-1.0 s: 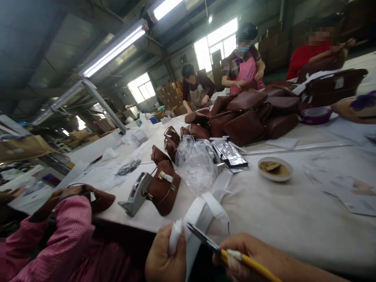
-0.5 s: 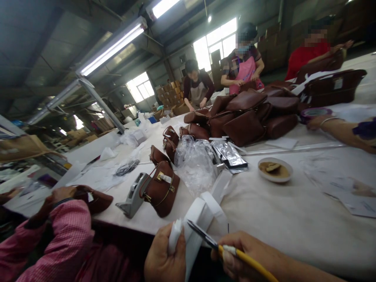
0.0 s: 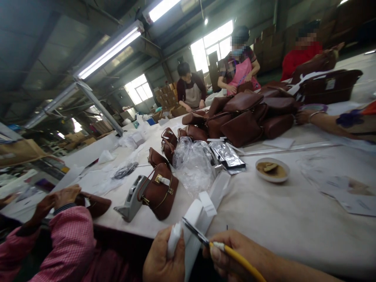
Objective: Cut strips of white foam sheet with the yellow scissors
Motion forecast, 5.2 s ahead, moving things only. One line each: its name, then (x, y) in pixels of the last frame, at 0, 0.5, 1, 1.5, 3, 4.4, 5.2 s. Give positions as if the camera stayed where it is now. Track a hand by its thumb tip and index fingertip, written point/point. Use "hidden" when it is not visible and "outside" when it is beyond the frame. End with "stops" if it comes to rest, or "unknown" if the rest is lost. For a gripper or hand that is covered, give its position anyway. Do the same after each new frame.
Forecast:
yellow-handled scissors: (217, 247) (215, 248) (244, 220) (283, 222) stops
roll of white foam strip: (195, 215) (195, 215) (195, 215) (195, 215) (155, 204) (151, 225) outside
folded bundle of white foam strips: (175, 239) (176, 239) (167, 236) (162, 235) (119, 262) outside outside
left hand: (179, 234)/(176, 229) (182, 234)/(177, 228) (175, 231)/(168, 226) (168, 230)/(162, 226) (134, 253)/(130, 240) outside outside
right hand: (205, 251)/(221, 270) (209, 262)/(222, 266) (245, 230)/(239, 215) (245, 218)/(233, 203) (178, 185)/(182, 182) (179, 194)/(183, 183) (170, 259)/(159, 235)

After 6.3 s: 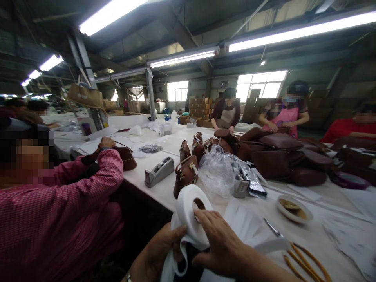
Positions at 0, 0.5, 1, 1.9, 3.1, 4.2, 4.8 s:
roll of white foam strip: (195, 216) (213, 208) (222, 209) (198, 220) (188, 253) (164, 259) (157, 252)
folded bundle of white foam strips: (175, 225) (157, 213) (139, 207) (182, 216) (163, 249) (135, 276) (126, 275)
left hand: (187, 227)/(192, 235) (171, 210)/(169, 213) (156, 203)/(152, 210) (196, 217)/(199, 222) (178, 279)/(177, 265) (142, 144)/(145, 150) (136, 145)/(140, 148)
right hand: (197, 267)/(193, 213) (213, 232)/(207, 203) (227, 224)/(217, 205) (186, 252)/(199, 209) (205, 258)/(193, 231) (166, 216)/(159, 211) (168, 252)/(164, 220)

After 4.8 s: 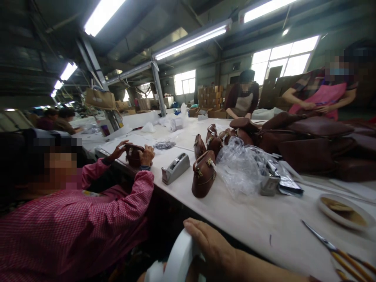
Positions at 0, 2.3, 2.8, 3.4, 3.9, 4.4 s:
roll of white foam strip: (183, 257) hidden hidden (205, 242) (216, 265) (213, 261)
folded bundle of white foam strips: (154, 273) hidden hidden (191, 240) (199, 264) (196, 264)

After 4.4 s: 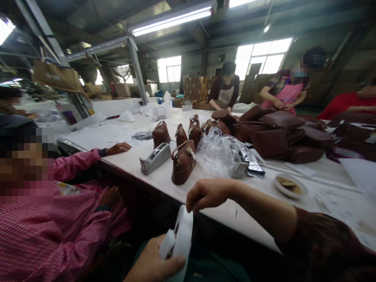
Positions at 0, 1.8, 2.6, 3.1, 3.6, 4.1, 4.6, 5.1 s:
roll of white foam strip: (183, 239) (180, 233) (135, 246) (114, 252) hidden hidden hidden hidden
folded bundle of white foam strips: (167, 244) (161, 241) hidden hidden (103, 245) (142, 227) (153, 220) (163, 199)
left hand: (186, 258)/(186, 252) (176, 255)/(182, 249) unknown
right hand: (197, 214)/(188, 216) (192, 225)/(180, 209) (174, 212)/(173, 213) (112, 278)/(115, 258) unknown

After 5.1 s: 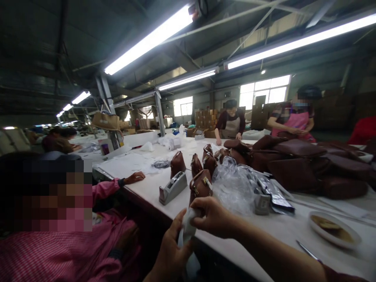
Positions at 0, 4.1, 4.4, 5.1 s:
yellow-handled scissors: (311, 255) (322, 256) (250, 239) (243, 251)
folded bundle of white foam strips: (189, 226) hidden (191, 233) (206, 231)
right hand: (197, 222)/(192, 219) (314, 259)/(309, 239) (244, 252)/(232, 227) (229, 257)/(229, 260)

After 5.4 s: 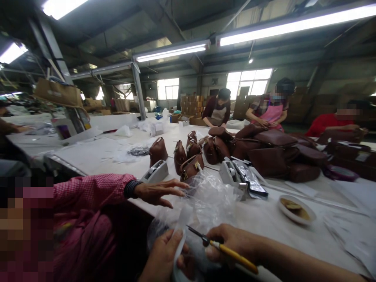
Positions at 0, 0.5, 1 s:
yellow-handled scissors: (220, 247) (214, 238) (208, 233)
right hand: (205, 256)/(209, 260) (200, 247)/(205, 251) (194, 240)/(203, 247)

